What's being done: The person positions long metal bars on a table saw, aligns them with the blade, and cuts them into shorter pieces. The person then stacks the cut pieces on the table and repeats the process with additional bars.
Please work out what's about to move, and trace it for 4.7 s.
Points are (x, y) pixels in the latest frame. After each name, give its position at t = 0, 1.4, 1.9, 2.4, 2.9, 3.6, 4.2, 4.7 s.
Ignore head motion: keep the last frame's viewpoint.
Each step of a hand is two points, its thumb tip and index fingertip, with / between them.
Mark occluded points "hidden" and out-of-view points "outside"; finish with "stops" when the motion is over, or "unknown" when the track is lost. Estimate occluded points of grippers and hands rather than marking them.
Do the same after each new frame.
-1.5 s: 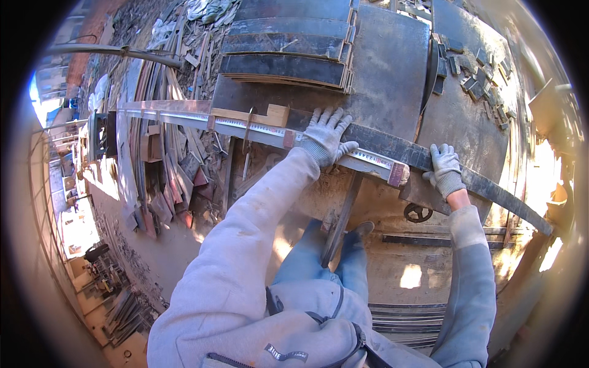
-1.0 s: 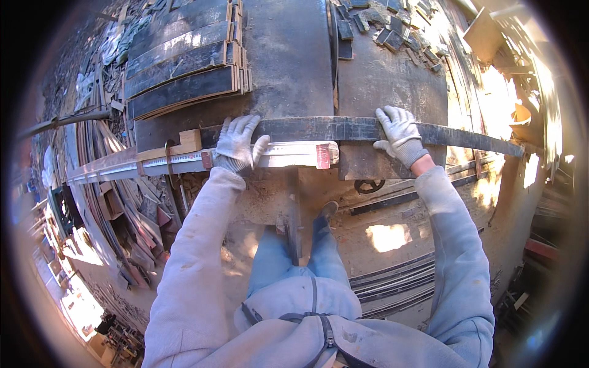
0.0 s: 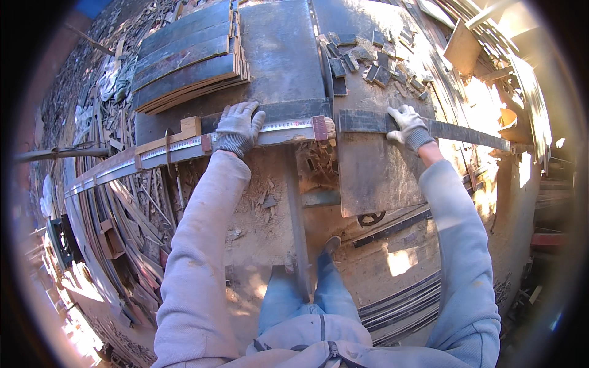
long dark strip: (423, 129) (348, 133) (359, 131) (351, 121) (415, 110) (379, 122) (340, 130) (332, 134)
sliding saw table with ruler fence: (250, 78) (236, 111) (251, 90) (252, 86) (249, 76) (236, 89) (233, 103) (235, 104)
left hand: (262, 113)/(254, 102) (274, 124)/(270, 111) (266, 122)/(264, 107) (265, 117)/(263, 103) (262, 107)/(262, 100) (265, 100)/(245, 87) (263, 119)/(270, 103) (267, 123)/(258, 103)
right hand: (389, 136)/(389, 108) (371, 126)/(357, 99) (365, 128)/(356, 97) (393, 125)/(384, 95) (389, 117)/(384, 89) (341, 108)/(341, 99) (402, 118)/(387, 91) (370, 121)/(354, 96)

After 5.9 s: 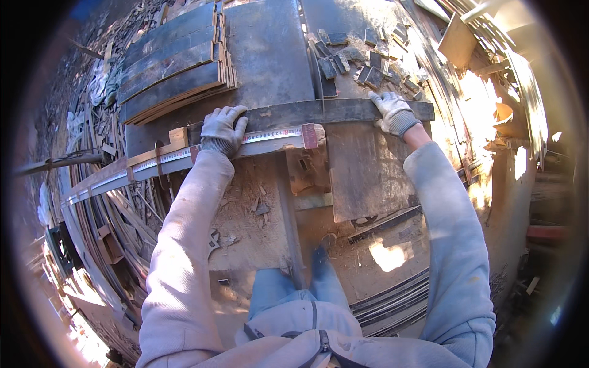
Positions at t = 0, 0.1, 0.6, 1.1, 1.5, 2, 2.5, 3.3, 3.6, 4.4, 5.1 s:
long dark strip: (318, 111) (379, 111) (398, 138) (396, 110) (396, 110) (396, 110) (396, 110) (375, 107) (339, 176) (363, 178) (385, 155)
bundle of dark cut strips: hidden (265, 115) (282, 120) (277, 194) (291, 199) (163, 89) (168, 79) (156, 67) stops
sliding saw table with ruler fence: (237, 83) (234, 82) (240, 81) (235, 115) (236, 132) (236, 132) (236, 132) (236, 132) (236, 132) (248, 124) (244, 124)
left hand: (244, 120)/(243, 110) (242, 116)/(240, 107) (250, 125)/(251, 114) (263, 196)/(260, 174) (264, 220)/(271, 175) (137, 119)/(137, 81) (140, 105)/(127, 68) (279, 243)/(251, 196) (321, 250)/(292, 177) (304, 209)/(304, 171) (310, 204)/(299, 154)
right hand: (378, 124)/(373, 92) (378, 129)/(379, 97) (388, 149)/(405, 124) (334, 186)/(346, 185) (367, 182)/(368, 174) (376, 114)/(383, 114) (357, 148)/(358, 141) (432, 124)/(433, 103) (412, 166)/(407, 142) (424, 184)/(422, 149) (417, 199)/(421, 174)

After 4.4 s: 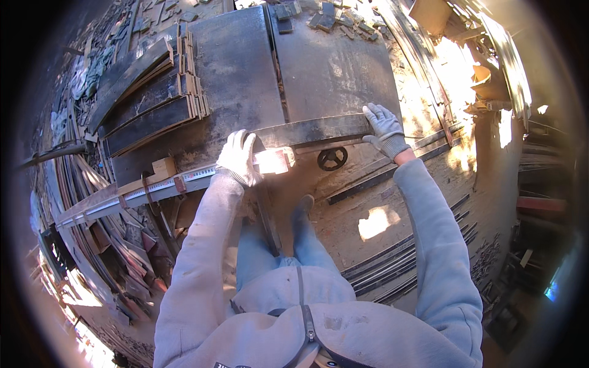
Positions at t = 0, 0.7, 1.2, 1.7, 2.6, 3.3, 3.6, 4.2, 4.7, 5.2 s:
long dark strip: (313, 131) (335, 110) (314, 102) (283, 127) hidden hidden hidden hidden hidden hidden
bundle of short dark pieces: hidden (262, 128) (261, 134) (263, 131) (265, 125) (361, 222) (418, 207) (315, 25) (399, 72) (354, 34)
sliding saw table with ruler fence: (207, 101) (203, 102) (203, 105) (203, 102) (202, 103) (234, 138) (209, 104) (201, 100) (199, 110) (199, 110)
pile of small dark offcuts: (331, 18) (331, 18) (331, 18) (331, 18) (331, 18) (331, 18) (331, 18) (331, 18) (382, 23) hidden
left hand: (253, 163)/(251, 134) (259, 158)/(247, 121) (267, 165)/(244, 120) (265, 164)/(252, 122) (268, 158)/(254, 113) (349, 227)/(358, 210) (281, 148)/(264, 138) (265, 150)/(262, 162) (262, 156)/(259, 168) (262, 157)/(256, 169)
right hand: (364, 137)/(361, 107) (356, 151)/(362, 129) (341, 140)/(348, 115) (317, 138)/(310, 110) (363, 172)/(367, 155) (381, 228)/(382, 214) (423, 218)/(429, 208) (335, 26)/(334, 18) (407, 59)/(405, 54) (365, 22)/(364, 19)

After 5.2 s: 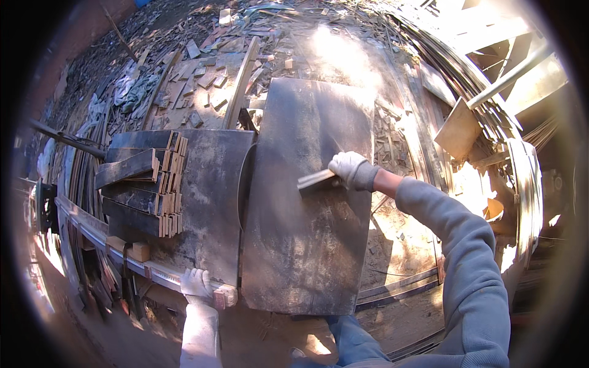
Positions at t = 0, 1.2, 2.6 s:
bundle of dark cut strips: (127, 167) (127, 167) (124, 234)
left hand: (207, 272)/(204, 276) (214, 285)/(213, 279) (121, 255)/(141, 251)

